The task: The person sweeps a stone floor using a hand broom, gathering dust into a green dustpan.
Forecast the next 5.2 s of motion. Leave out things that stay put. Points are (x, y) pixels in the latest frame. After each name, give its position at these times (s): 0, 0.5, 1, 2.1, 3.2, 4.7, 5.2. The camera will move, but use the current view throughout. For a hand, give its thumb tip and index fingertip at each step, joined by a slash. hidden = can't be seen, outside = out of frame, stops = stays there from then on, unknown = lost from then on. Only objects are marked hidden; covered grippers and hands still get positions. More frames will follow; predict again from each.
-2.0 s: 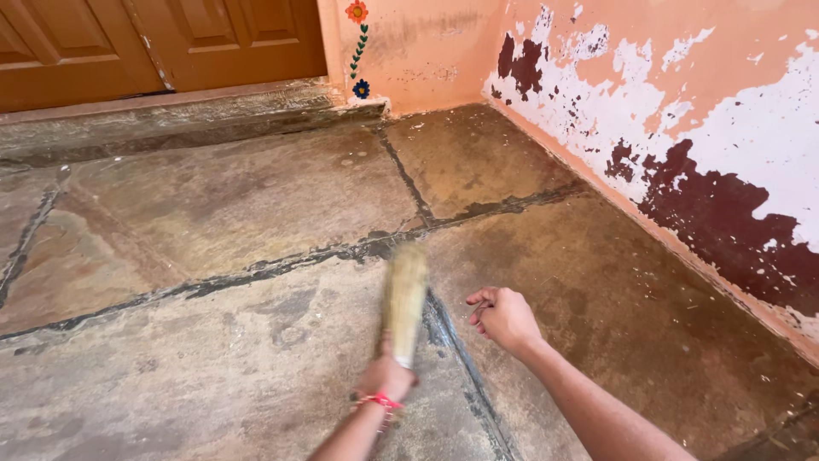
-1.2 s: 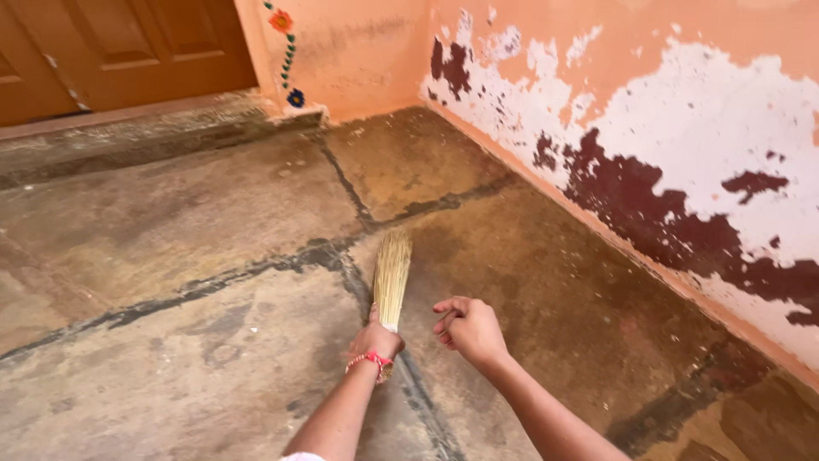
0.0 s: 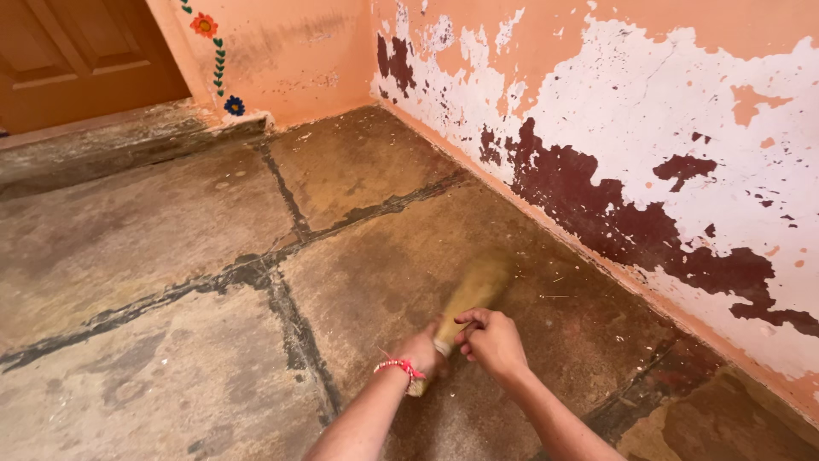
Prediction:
straw hand broom: (458, 314) (440, 252) (548, 285) (590, 351) (641, 402) outside outside
left hand: (442, 365)/(436, 316) (444, 298)/(420, 255) (530, 345)/(526, 293) (576, 411)/(565, 343) outside/(576, 426) outside outside
right hand: (472, 334)/(459, 321) (510, 311)/(497, 299) (566, 297)/(554, 286) (625, 331)/(607, 320) (562, 353)/(543, 341) (418, 409)/(399, 402) (416, 421)/(397, 409)

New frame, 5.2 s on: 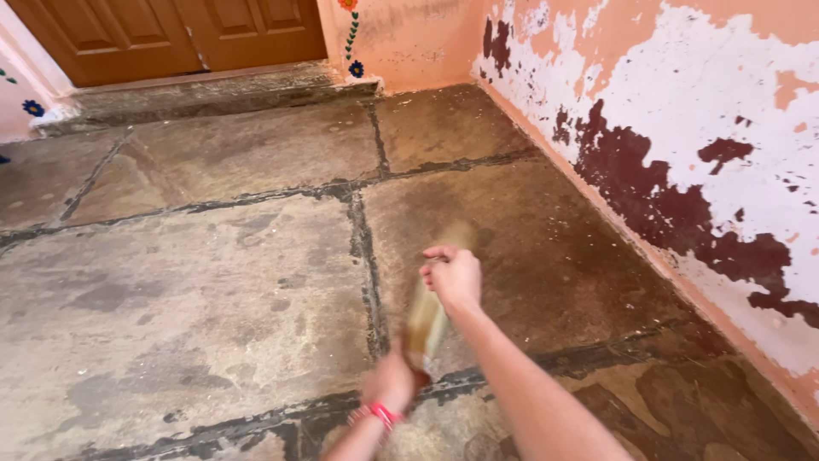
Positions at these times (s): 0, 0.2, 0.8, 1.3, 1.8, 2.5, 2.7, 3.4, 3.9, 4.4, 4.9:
straw hand broom: (426, 316) (357, 295) (438, 364) (479, 325) (386, 363) (424, 316) (359, 320) (382, 290) (234, 361) (293, 331) (219, 371)
left hand: (422, 369)/(402, 329) (362, 353)/(334, 308) (436, 432)/(420, 360) (397, 409)/(386, 349) (283, 404)/(281, 343) (202, 390)/(201, 331) (197, 389)/(198, 331) (153, 385)/(160, 329) (111, 394)/(124, 341) (54, 411)/(79, 360) (63, 412)/(80, 360)
right hand: (435, 266)/(424, 256) (434, 285)/(420, 274) (450, 305)/(456, 289) (452, 364)/(463, 367) (417, 430)/(417, 358) (424, 365)/(444, 315) (390, 374)/(385, 320) (385, 337)/(405, 290) (306, 380)/(264, 338) (314, 379)/(319, 321) (277, 418)/(254, 353)

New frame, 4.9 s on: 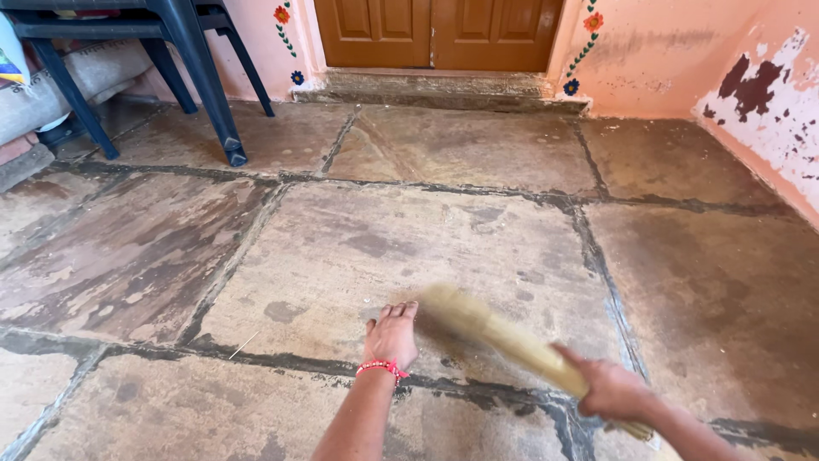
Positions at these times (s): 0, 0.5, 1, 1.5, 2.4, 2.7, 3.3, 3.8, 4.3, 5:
straw hand broom: (522, 348) (607, 316) (498, 343) (588, 276) (503, 241) (533, 225) (418, 263) (478, 236) (408, 252) (405, 278)
left hand: (402, 340)/(411, 301) (381, 339)/(398, 304) (392, 348)/(394, 303) (394, 364)/(388, 296) (360, 336)/(354, 277) (356, 329)/(350, 271) (336, 328)/(337, 270) (308, 334)/(315, 275) (283, 349)/(282, 291) (243, 373)/(236, 325)
right hand: (592, 412)/(555, 342) (612, 368)/(629, 324) (568, 384)/(523, 329) (591, 316)/(607, 280) (518, 279)/(520, 231) (523, 257)/(541, 240) (463, 287)/(434, 257) (495, 273)/(495, 232) (420, 282)/(413, 253) (446, 316)/(424, 267)

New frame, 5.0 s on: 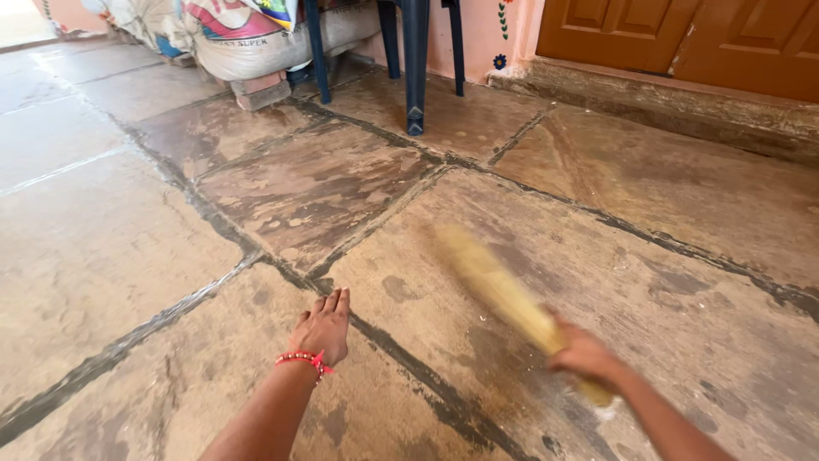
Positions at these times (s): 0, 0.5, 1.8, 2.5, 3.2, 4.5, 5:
straw hand broom: (518, 310) (464, 370) (494, 348) (411, 342) (357, 388) (330, 399) (276, 408)
left hand: (333, 334)/(342, 287) (328, 346)/(341, 301) outside/(218, 393) outside/(119, 400) outside/(81, 441) outside/(67, 454) outside/(27, 460)
right hand: (549, 375)/(545, 307) (513, 436)/(492, 363) (509, 408)/(513, 343) (424, 398)/(431, 329) outside/(393, 385) (326, 458)/(369, 396) outside/(306, 404)

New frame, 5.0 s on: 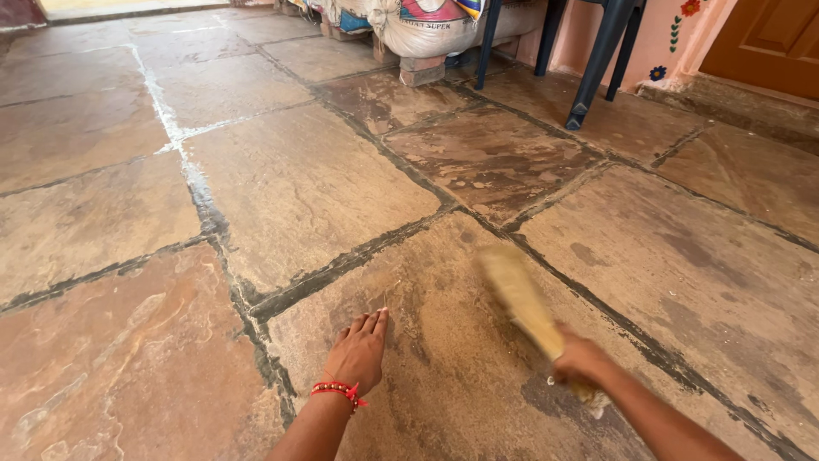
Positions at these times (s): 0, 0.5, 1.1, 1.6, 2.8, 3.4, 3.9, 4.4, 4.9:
straw hand broom: (535, 320) (520, 299) (484, 264) (466, 262) (430, 302) (366, 325) (461, 240) (359, 294) (414, 265)
left hand: (365, 356)/(381, 308) (345, 352)/(357, 301) (329, 345)/(343, 294) (323, 349)/(336, 298) (265, 349)/(277, 299) (243, 349)/(252, 302) (236, 350)/(247, 301) (245, 352)/(250, 306) (223, 364)/(229, 318)
right hand: (558, 381)/(554, 324) (557, 358)/(543, 298) (531, 310)/(501, 267) (521, 301)/(483, 262) (479, 345)/(448, 292) (414, 363)/(390, 316) (456, 280)/(469, 252) (388, 328)/(372, 286) (416, 299)/(420, 269)

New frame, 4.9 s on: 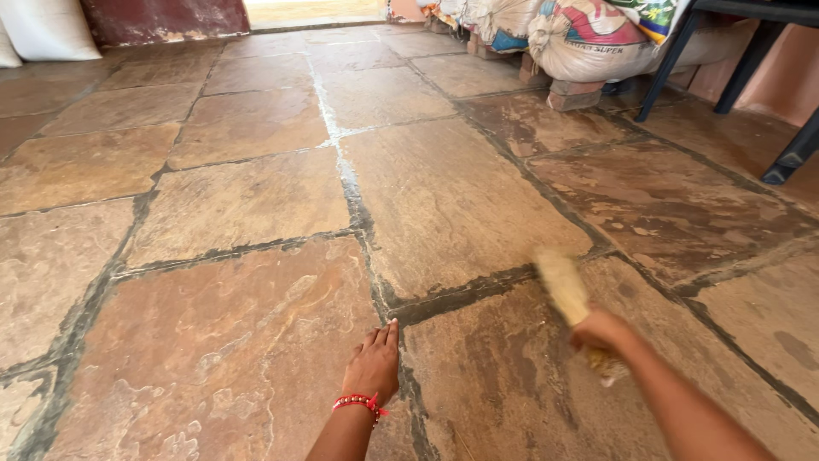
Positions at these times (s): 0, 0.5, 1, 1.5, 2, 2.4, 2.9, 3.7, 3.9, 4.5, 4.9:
straw hand broom: (575, 307) (466, 318) (458, 376) (607, 354) (549, 411) (702, 411) (695, 450) outside outside outside outside
left hand: (382, 365)/(391, 320) (357, 365)/(361, 322) (356, 412)/(359, 361) (368, 418)/(375, 358) (417, 393)/(435, 345) (422, 391)/(442, 341) (462, 398)/(483, 348) (584, 413)/(596, 369) (603, 434)/(622, 383) outside/(771, 430) outside
right hand: (575, 347)/(579, 313) (498, 367)/(486, 326) (497, 436)/(477, 371) (615, 412)/(620, 364) outside/(580, 398) outside/(705, 408) outside/(743, 447) outside outside outside outside

